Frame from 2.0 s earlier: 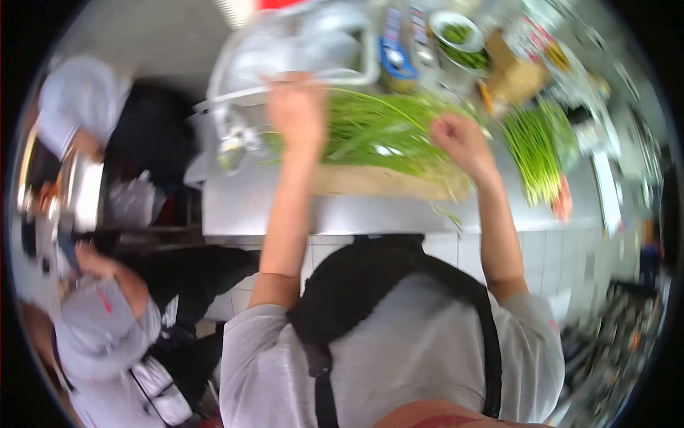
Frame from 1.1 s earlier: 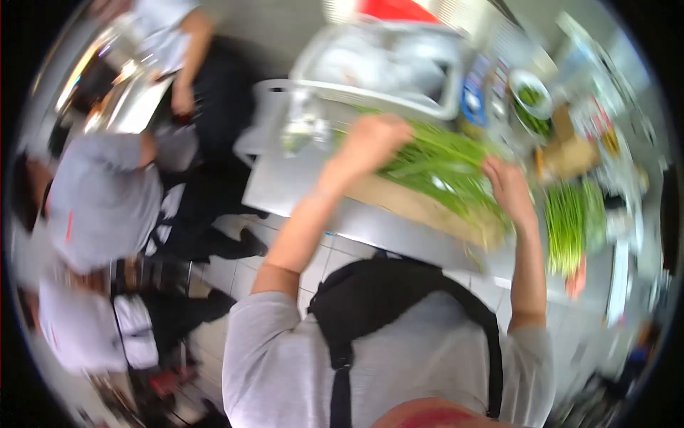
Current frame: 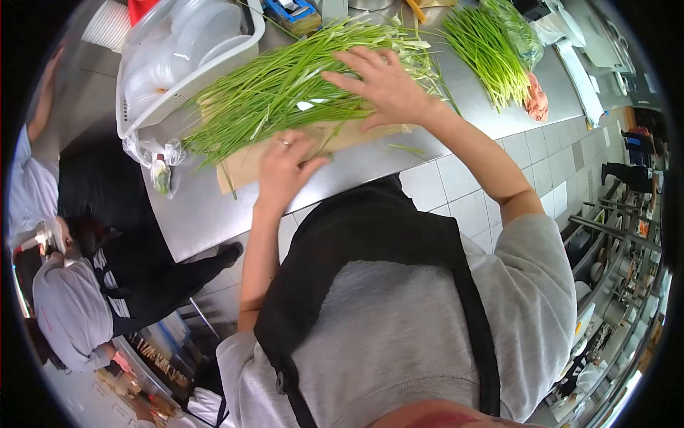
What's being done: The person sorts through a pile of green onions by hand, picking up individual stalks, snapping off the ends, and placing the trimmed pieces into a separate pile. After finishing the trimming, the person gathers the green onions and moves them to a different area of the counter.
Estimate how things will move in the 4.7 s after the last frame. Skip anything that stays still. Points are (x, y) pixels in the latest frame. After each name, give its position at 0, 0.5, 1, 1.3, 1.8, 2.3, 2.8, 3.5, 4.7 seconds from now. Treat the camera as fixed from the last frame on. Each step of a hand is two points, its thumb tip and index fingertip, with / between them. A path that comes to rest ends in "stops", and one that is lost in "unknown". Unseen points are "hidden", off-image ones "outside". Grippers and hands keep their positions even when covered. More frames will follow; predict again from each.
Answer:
large loose pile of green onions: (305, 86) (292, 86) (315, 67) (321, 66) (317, 76) (311, 80) (304, 79) stops
single green onion stalk: hidden hidden hidden hidden hidden hidden (387, 8) (314, 32) (278, 43)
left hand: (321, 154)/(308, 140) (324, 161)/(318, 143) (286, 110)/(293, 75) (269, 85)/(286, 56) (272, 112)/(291, 69) (297, 124)/(315, 89) (303, 107)/(309, 83) (283, 18)/(293, 9) (258, 49)/(266, 46)
right hand: (363, 116)/(332, 71) (324, 67)/(299, 50) (351, 16)/(350, 4) (390, 33)/(384, 29) (380, 43)/(378, 42) (345, 57)/(345, 54) outside (338, 45)/(333, 35) (309, 45)/(311, 42)

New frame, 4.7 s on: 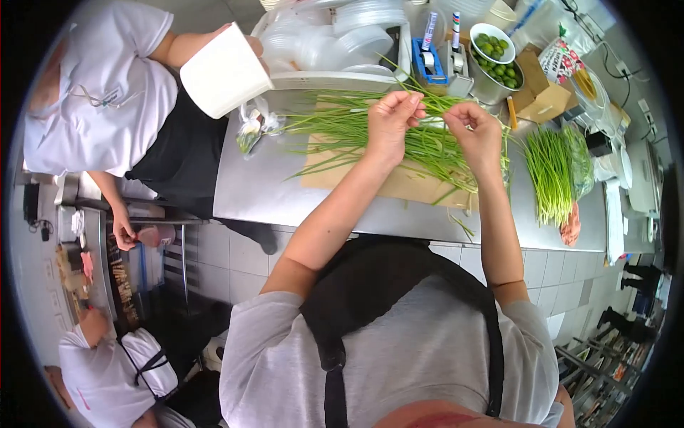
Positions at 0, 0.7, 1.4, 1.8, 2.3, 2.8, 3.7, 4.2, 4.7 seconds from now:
left hand: (414, 93)/(418, 95) (400, 93)/(406, 93) (364, 145)/(381, 144) (316, 216)/(319, 183) (179, 338)/(201, 338) (168, 307)/(151, 301) (169, 302)/(155, 294) (166, 293)/(155, 283) (157, 317)/(151, 314)
right hand: (447, 113)/(449, 112) (444, 120)/(443, 109) (382, 143)/(384, 112) (346, 236)/(322, 203) (339, 224)/(354, 222) (292, 236)/(270, 212) (242, 234)/(218, 215) (212, 221)/(201, 209) (198, 218)/(206, 207)

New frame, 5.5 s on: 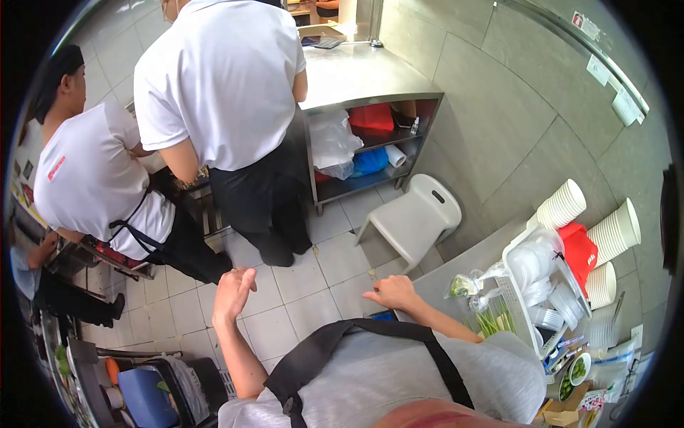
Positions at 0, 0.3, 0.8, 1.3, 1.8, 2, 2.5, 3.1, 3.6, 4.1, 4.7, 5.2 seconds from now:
left hand: (255, 267)/(252, 281) (260, 287)/(257, 289) (255, 298)/(247, 285) (255, 300)/(245, 285) (225, 272)/(226, 265) (208, 264)/(211, 257) (179, 277)/(177, 264) (186, 277)/(183, 269) (182, 286)/(184, 286) (207, 298)/(208, 299) (221, 320)/(222, 307) (223, 320)/(227, 304)
right hand: (365, 293)/(379, 290) (368, 294)/(380, 290) (365, 294)/(376, 289) (366, 293)/(376, 289) (366, 292)/(376, 286) (367, 288)/(379, 285) (368, 283)/(383, 284) (366, 283)/(382, 284) (385, 263)/(396, 272) (391, 262)/(399, 267) stops

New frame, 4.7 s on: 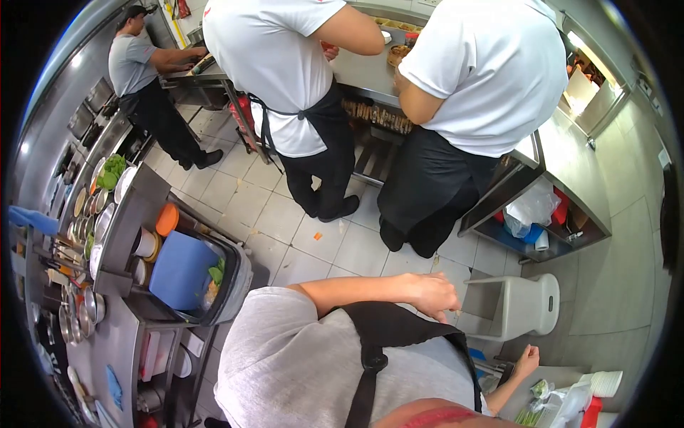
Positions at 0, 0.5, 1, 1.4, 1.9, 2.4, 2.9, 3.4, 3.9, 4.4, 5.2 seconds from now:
left hand: (441, 321)/(445, 308) (442, 322)/(451, 308) (426, 223)/(419, 202) (412, 217)/(410, 215) (390, 219)/(391, 209) (392, 225)/(394, 210) (392, 225)/(384, 218) (385, 179)/(384, 161) (396, 203)/(396, 204) (414, 251)/(411, 253) (438, 253)/(430, 250)

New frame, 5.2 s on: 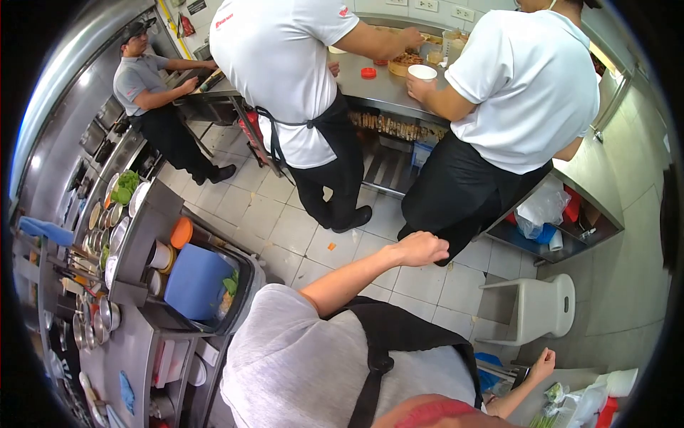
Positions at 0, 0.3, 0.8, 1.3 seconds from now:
left hand: (444, 258)/(436, 256) (438, 248)/(439, 252) (438, 249)/(440, 254) (454, 275)/(459, 274)

